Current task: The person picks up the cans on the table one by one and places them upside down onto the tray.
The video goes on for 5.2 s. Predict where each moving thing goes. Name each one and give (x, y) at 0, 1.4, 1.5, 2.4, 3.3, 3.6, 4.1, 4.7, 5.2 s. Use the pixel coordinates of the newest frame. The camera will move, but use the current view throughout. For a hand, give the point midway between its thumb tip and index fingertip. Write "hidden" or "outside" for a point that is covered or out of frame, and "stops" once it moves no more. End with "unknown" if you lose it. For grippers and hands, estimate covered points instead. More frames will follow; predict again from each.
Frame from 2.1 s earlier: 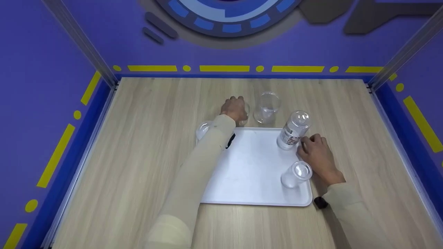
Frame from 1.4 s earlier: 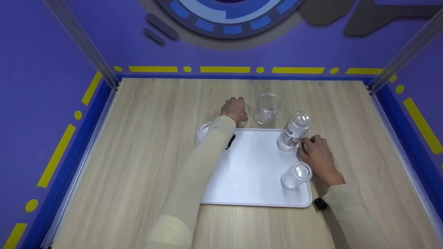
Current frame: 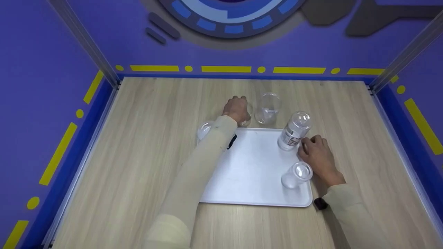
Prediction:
short wide clear plastic jar: (243, 113) (247, 110) (248, 109) (251, 105) (255, 107) (254, 108) (253, 110) (251, 110) (246, 113)
left hand: (248, 114) (253, 106) (254, 106) (254, 102) (249, 105) (247, 107) (245, 109) (242, 112) (236, 114)

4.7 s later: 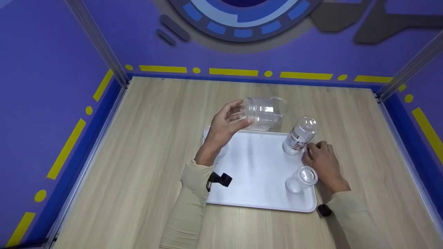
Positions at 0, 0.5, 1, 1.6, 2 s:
short wide clear plastic jar: (258, 113) (253, 115) (250, 116) (250, 119) (252, 121)
left hand: (249, 114) (243, 116) (241, 117) stops
right hand: (308, 152) (308, 153) (308, 152) (328, 136) (327, 123)

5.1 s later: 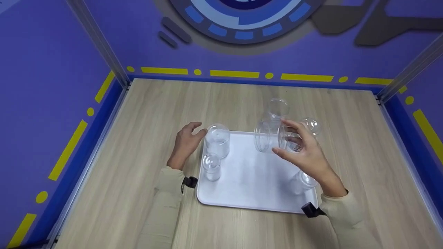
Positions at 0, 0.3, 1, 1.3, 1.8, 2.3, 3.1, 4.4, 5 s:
short wide clear plastic jar: (270, 134) (270, 135) (270, 139) (269, 140) (268, 143) (265, 149) (260, 165) (257, 171) (258, 172)
left hand: (206, 128) (205, 128) (205, 136) (205, 140) (205, 142) stops
right hand: (280, 138) (280, 138) (279, 140) (278, 142) (277, 144) (270, 150) (261, 164) (257, 172) (256, 173)

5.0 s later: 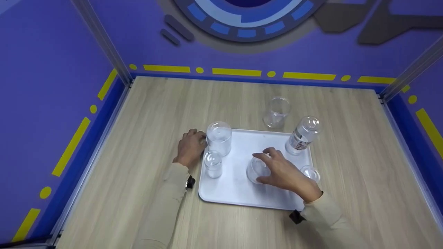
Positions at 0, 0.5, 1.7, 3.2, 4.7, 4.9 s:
right hand: (258, 171) (258, 171) (259, 141) (276, 108) stops

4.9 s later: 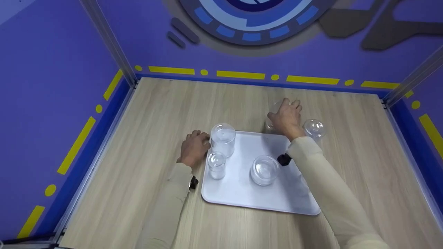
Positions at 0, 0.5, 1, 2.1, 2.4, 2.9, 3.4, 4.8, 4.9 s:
tall wide clear plastic jar: (279, 116) (279, 115) (277, 112) (269, 109) (267, 111) (266, 112) (269, 113) (270, 119) (270, 120)
left hand: (212, 143) (212, 143) (212, 143) (212, 143) (212, 143) (212, 143) (212, 143) (207, 113) (209, 110)
right hand: (280, 110) (281, 110) (281, 105) (276, 105) (277, 106) (280, 107) (285, 109) (285, 118) (285, 118)

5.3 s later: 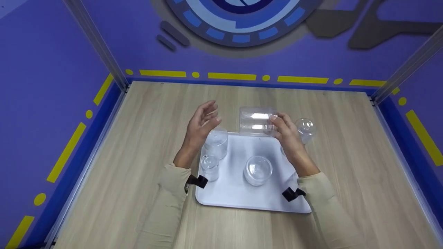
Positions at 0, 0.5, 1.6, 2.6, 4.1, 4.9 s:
tall wide clear plastic jar: (258, 122) (255, 124) (254, 122) (252, 120) (252, 123) (253, 130)
left hand: (219, 113) (241, 119) (242, 119) (242, 116) (254, 117) (256, 123)
right hand: (274, 119) (271, 120) (277, 119) (316, 119) (312, 152) (307, 159)

